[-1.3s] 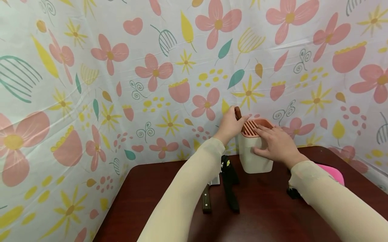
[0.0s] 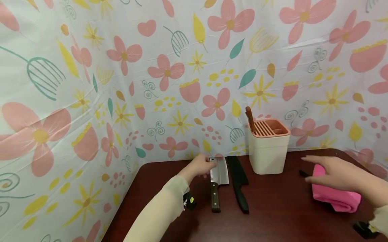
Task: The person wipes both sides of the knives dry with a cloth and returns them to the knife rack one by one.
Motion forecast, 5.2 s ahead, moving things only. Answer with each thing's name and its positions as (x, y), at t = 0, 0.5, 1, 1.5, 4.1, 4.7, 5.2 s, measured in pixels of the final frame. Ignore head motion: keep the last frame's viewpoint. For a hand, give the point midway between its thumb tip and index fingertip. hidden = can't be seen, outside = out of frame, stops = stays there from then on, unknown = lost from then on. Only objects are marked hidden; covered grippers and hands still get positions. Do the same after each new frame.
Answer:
steel cleaver with dark riveted handle: (217, 182) (217, 182) (217, 182) (215, 180) (204, 161) stops
pink cloth with black backing: (335, 192) (335, 192) (329, 181) (327, 183) hidden (253, 147) (223, 110)
left hand: (220, 167) (219, 187) (221, 189) (218, 187) (211, 165) stops
right hand: (308, 169) (327, 192) (329, 192) (332, 190) unknown

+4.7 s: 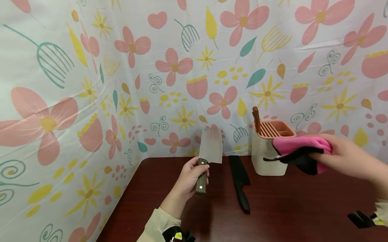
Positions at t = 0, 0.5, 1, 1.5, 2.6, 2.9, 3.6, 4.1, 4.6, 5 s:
pink cloth with black backing: (301, 151) (242, 108) (212, 119) (214, 129) (213, 139) (214, 141) (219, 140) (212, 146) (209, 149) (210, 151)
right hand: (315, 152) (253, 110) (221, 121) (222, 133) (221, 145) (221, 148) (227, 145) (220, 154) (217, 158) (219, 159)

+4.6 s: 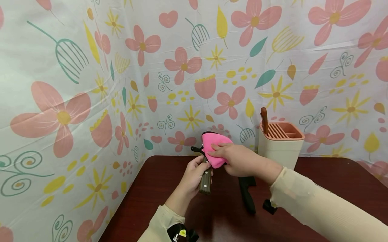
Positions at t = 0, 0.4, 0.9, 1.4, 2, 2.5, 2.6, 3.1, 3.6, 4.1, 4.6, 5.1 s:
pink cloth with black backing: (216, 149) (217, 151) (219, 157) (220, 162) (223, 148) (214, 121) (214, 119) (216, 129) (216, 129) (214, 129) (212, 132) (211, 136)
right hand: (224, 157) (227, 159) (230, 166) (233, 171) (237, 147) (226, 122) (224, 120) (225, 134) (220, 137) (222, 134) (221, 137) (220, 142)

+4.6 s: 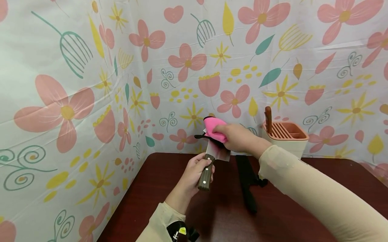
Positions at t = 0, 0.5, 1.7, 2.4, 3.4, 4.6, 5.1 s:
steel cleaver with dark riveted handle: (215, 155) (213, 154) (214, 156) (210, 155) (207, 155) (205, 153) (204, 152)
pink cloth with black backing: (216, 130) (215, 135) (219, 136) (217, 141) (214, 146) (217, 155) (220, 154)
left hand: (219, 158) (218, 158) (219, 158) (217, 158) (214, 159) (211, 153) (210, 153)
right hand: (225, 136) (223, 141) (231, 143) (232, 149) (229, 155) (231, 165) (234, 158)

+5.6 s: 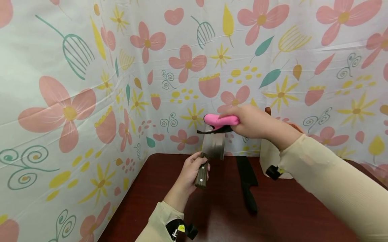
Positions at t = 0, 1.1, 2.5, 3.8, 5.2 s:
pink cloth with black backing: (221, 122) (211, 129) (219, 136) (213, 147) (223, 152)
right hand: (232, 123) (219, 133) (229, 141) (223, 154) (234, 150)

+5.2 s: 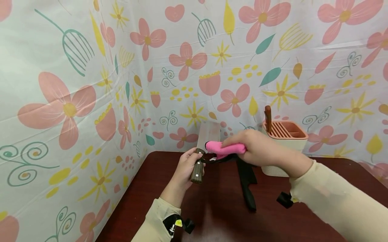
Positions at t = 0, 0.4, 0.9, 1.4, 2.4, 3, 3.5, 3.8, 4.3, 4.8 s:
steel cleaver with dark riveted handle: (204, 149) (210, 152) (211, 153) (211, 152) (211, 153) (213, 154) (214, 154) (210, 154) (208, 154) (206, 153)
pink cloth with black backing: (224, 150) (221, 117) (212, 120) (213, 126) (215, 135) (216, 135) (223, 134) (216, 138) (216, 143) (218, 147)
left hand: (209, 151) (213, 153) (215, 153) (215, 154) (216, 154) (218, 156) (218, 156) (216, 156) (215, 157) (212, 156)
right hand: (235, 148) (232, 115) (223, 121) (221, 130) (224, 139) (227, 143) (234, 142) (227, 147) (224, 154) (228, 158)

